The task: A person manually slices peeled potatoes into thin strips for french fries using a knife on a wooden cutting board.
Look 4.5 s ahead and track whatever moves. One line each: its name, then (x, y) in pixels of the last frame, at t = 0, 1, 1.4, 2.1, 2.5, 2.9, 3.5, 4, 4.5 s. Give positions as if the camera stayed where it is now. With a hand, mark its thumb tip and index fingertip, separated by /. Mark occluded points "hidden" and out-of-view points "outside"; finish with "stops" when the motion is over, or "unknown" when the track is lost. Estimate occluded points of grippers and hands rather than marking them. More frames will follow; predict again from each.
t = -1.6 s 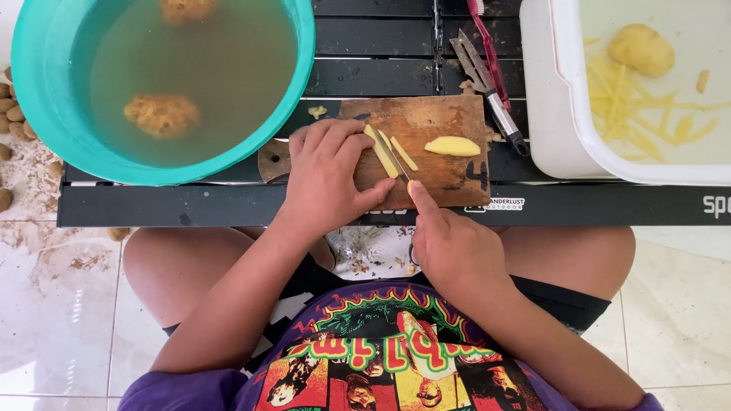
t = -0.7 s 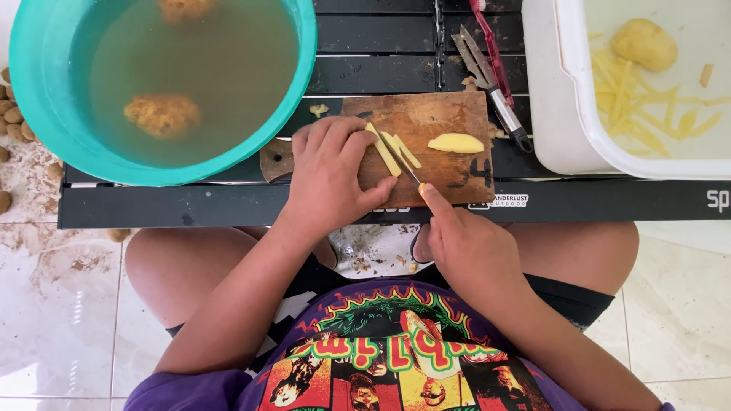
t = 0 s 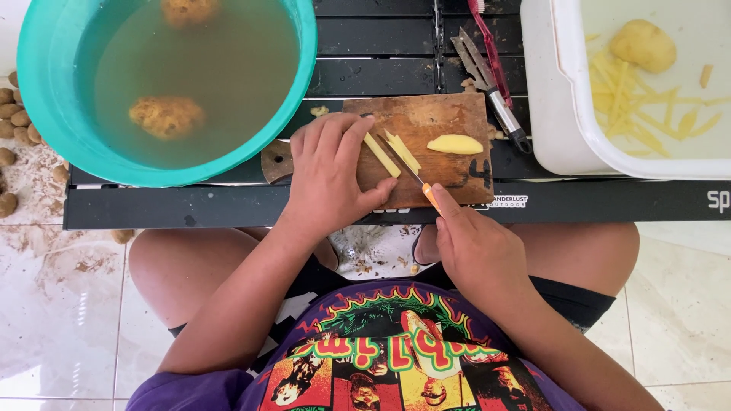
orange-handled knife: (419, 180) (402, 173) (402, 171) (409, 173) (403, 179) (402, 181) (401, 182) (400, 181) (408, 188)
left hand: (391, 181)/(374, 119) (388, 183)/(363, 133) (389, 179)/(365, 129) (387, 181)/(368, 155) (382, 180)/(358, 147) (382, 182)/(362, 131) (380, 186)/(363, 137) (380, 179)/(362, 139) (383, 182)/(365, 146)
right hand: (440, 220)/(432, 183) (419, 213)/(413, 175) (420, 226)/(414, 174) (426, 213)/(423, 176) (421, 217)/(417, 180) (420, 216)/(414, 180) (419, 217)/(413, 181) (422, 217)/(412, 182) (432, 225)/(419, 191)

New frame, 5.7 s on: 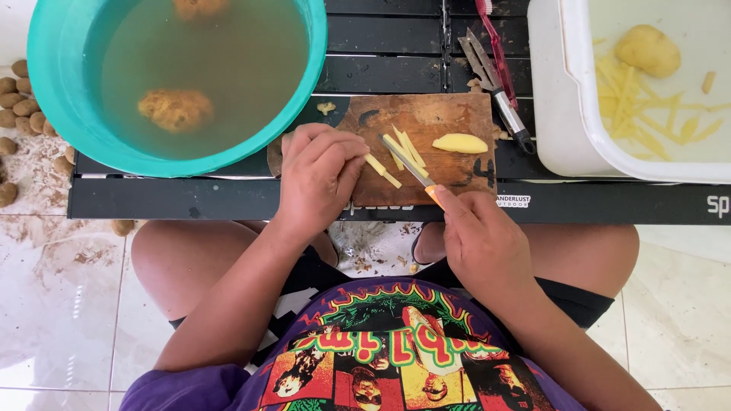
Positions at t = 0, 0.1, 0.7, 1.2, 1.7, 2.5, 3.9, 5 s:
orange-handled knife: (423, 180) (422, 182) (422, 191) (411, 199) (419, 189) (427, 178) (421, 169) (419, 171)
potato slice cut into thin strips: (383, 170) (384, 170) (394, 172) (386, 161) (395, 159) stops
left hand: (366, 148)/(370, 149) (372, 152)/(374, 152) (385, 164)/(396, 163) (363, 145)/(370, 147) (379, 170)/(374, 159) (397, 186)/(389, 151) (393, 190)/(379, 138) (389, 193)/(389, 129)
right hand: (453, 211)/(438, 187) (450, 210)/(434, 190) (450, 216)/(430, 195) (433, 225)/(428, 200) (436, 218)/(436, 190) (443, 207)/(444, 177) (436, 195)/(436, 166) (438, 199)/(430, 168)

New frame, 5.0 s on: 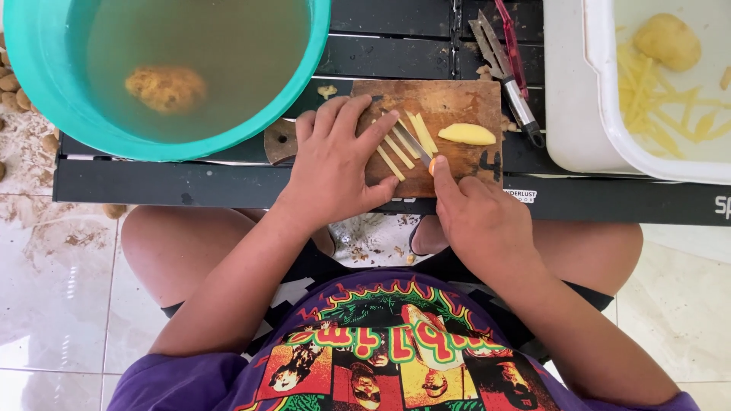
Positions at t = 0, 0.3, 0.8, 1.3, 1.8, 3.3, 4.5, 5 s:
orange-handled knife: (425, 159) (444, 176) (449, 187) (436, 181) (472, 162) (456, 172) (548, 158) (528, 160)
potato slice cut into thin strips: (400, 148) (403, 145) (405, 144) (408, 144) (405, 139) (420, 131) (493, 118) (478, 126)
left hand: (393, 181)/(395, 114) (397, 180)/(392, 121) (400, 176)/(377, 156) (398, 187)/(404, 148) (402, 172)/(377, 159) (398, 187)/(405, 149) (475, 165)/(479, 154) (455, 139)/(456, 120)
right hand: (444, 188)/(437, 156) (463, 207)/(461, 173) (470, 218)/(457, 190) (458, 206)/(441, 190) (489, 191)/(492, 165) (474, 194)/(470, 171) (565, 203)/(579, 178) (543, 195)/(551, 169)

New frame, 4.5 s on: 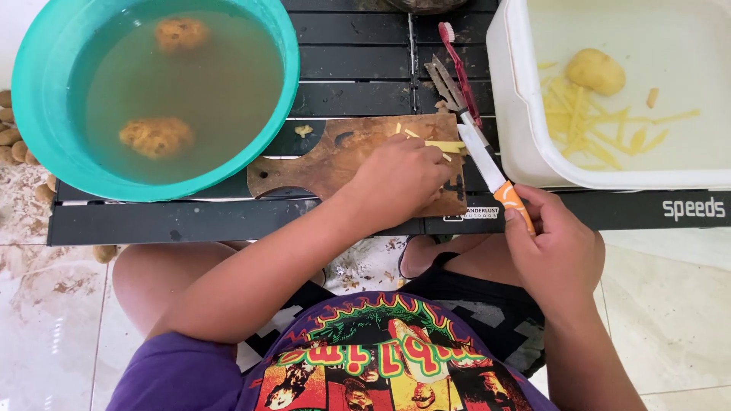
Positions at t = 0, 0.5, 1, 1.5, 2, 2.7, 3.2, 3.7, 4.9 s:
orange-handled knife: (493, 176) (479, 179) (481, 175) (459, 178) (437, 203) (433, 196) (571, 172) (637, 152) (672, 162)
potato slice cut into thin strips: (434, 144) (418, 151) (418, 151) (418, 151) (393, 167) (404, 158) (548, 108) (568, 123) (568, 123)
peeled potato wedge: (424, 160) (424, 160) (431, 181) (361, 136) (353, 140) (342, 147) stops
left hand: (432, 186)/(434, 176) (412, 164)/(411, 147) (431, 168)/(443, 171) (344, 133)/(365, 120) (385, 189)/(376, 161) (393, 178)/(392, 168) (386, 157)/(384, 159) (392, 162)/(396, 155) (410, 174)/(414, 170)
right hand: (512, 214)/(522, 192) (495, 209)/(500, 186) (496, 200)/(500, 180) (485, 203)/(480, 183) (456, 228)/(456, 206) (456, 220)/(449, 202) (597, 211)/(593, 181) (658, 193)/(671, 176) (684, 204)/(707, 191)

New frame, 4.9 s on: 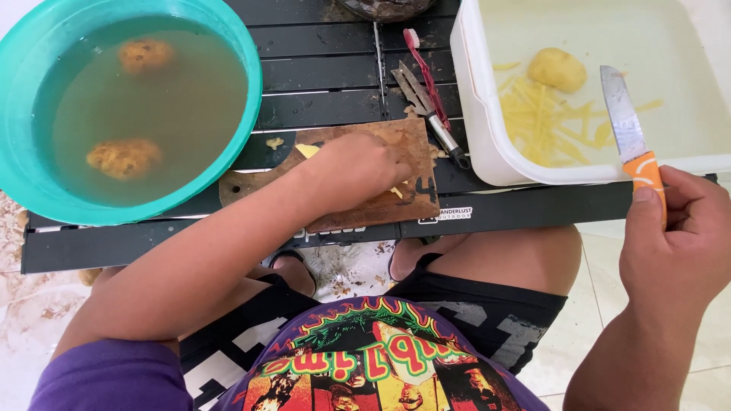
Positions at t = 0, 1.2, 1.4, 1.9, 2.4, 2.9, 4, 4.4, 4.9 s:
orange-handled knife: (634, 150) (621, 117) (629, 116) (607, 128) (694, 111) hidden (432, 171) (433, 172) (389, 188)
peeled potato wedge: (308, 151) (308, 151) (308, 151) (308, 151) (308, 151) (308, 151) (358, 167) (347, 178) (333, 176)
left hand: (387, 177)/(390, 173) (538, 75)/(553, 71) (545, 74)/(550, 82) (518, 0)/outside (494, 93)/(502, 91) (508, 8)/(486, 11) (366, 182)/(366, 157) (348, 186)/(358, 163) (333, 192)/(323, 187)
right hand: (648, 190)/(668, 175) (666, 135)/(679, 123) (671, 136)/(688, 125) (653, 128)/(663, 121) outside unknown

